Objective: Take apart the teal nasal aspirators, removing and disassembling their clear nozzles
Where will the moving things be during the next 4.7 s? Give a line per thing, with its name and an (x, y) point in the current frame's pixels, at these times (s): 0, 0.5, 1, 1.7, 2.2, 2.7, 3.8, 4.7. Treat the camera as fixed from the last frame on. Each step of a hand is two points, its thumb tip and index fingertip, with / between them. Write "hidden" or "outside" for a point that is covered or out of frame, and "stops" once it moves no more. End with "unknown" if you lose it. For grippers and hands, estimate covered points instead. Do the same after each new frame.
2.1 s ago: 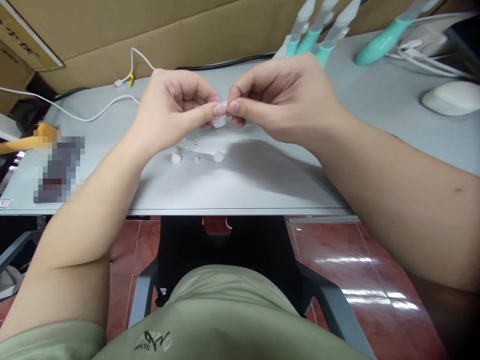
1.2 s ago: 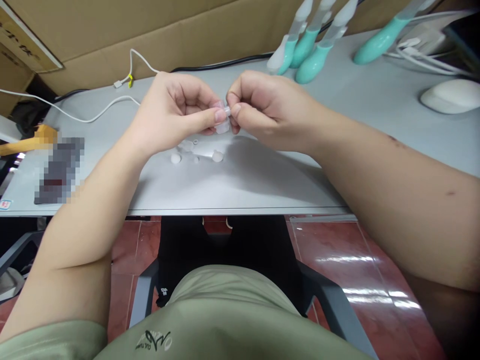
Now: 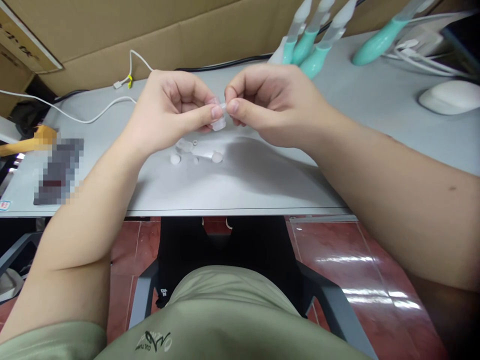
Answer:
clear plastic connector cup: (218, 118) (221, 117) (213, 119) (210, 134) stops
translucent white nozzle tip: (217, 157) (217, 157) (217, 157) (217, 157) (218, 156) (222, 98) (224, 101) (226, 93)
left hand: (240, 110)/(215, 114) (248, 114)/(214, 112) (226, 132)/(220, 114) (215, 143)/(216, 124) (214, 154)/(214, 159) (222, 103)/(208, 96) (237, 117)/(230, 101) (242, 106)/(226, 91)
right hand: (211, 114)/(232, 113) (217, 118)/(235, 110) (225, 123)/(239, 115) (229, 136)/(229, 134) (238, 127)/(229, 129) (224, 84)/(225, 98) (212, 107)/(227, 106) (214, 92)/(228, 101)

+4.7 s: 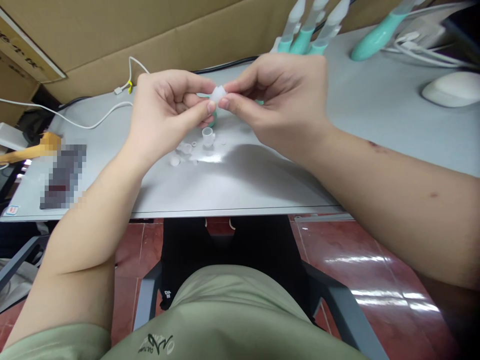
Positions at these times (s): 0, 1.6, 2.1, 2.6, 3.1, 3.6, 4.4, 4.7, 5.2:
translucent white nozzle tip: (218, 96) (209, 156) stops
teal aspirator bulb: (253, 100) (253, 100) (253, 100) (253, 100) (252, 96) (220, 83) (197, 109) (196, 107) (199, 116)
clear aspirator nozzle with pointed tip: (266, 65) (266, 65) (266, 65) (266, 65) (270, 52) hidden (231, 94) (238, 92) (245, 103)
left hand: (235, 109)/(220, 94) (208, 154)/(208, 162) (213, 141)/(214, 145) (207, 101)/(198, 109) (203, 99)/(201, 112) (210, 101)/(214, 76) (212, 112)/(212, 110) (213, 113)/(217, 110) (229, 122)/(216, 121)
right hand: (207, 96)/(222, 104) (229, 158)/(232, 153) (227, 131)/(233, 131) (264, 53)/(275, 9) (246, 63)/(257, 61) (256, 28)/(271, 25) (207, 107)/(221, 105) (211, 105)/(226, 99) (225, 112)/(231, 111)

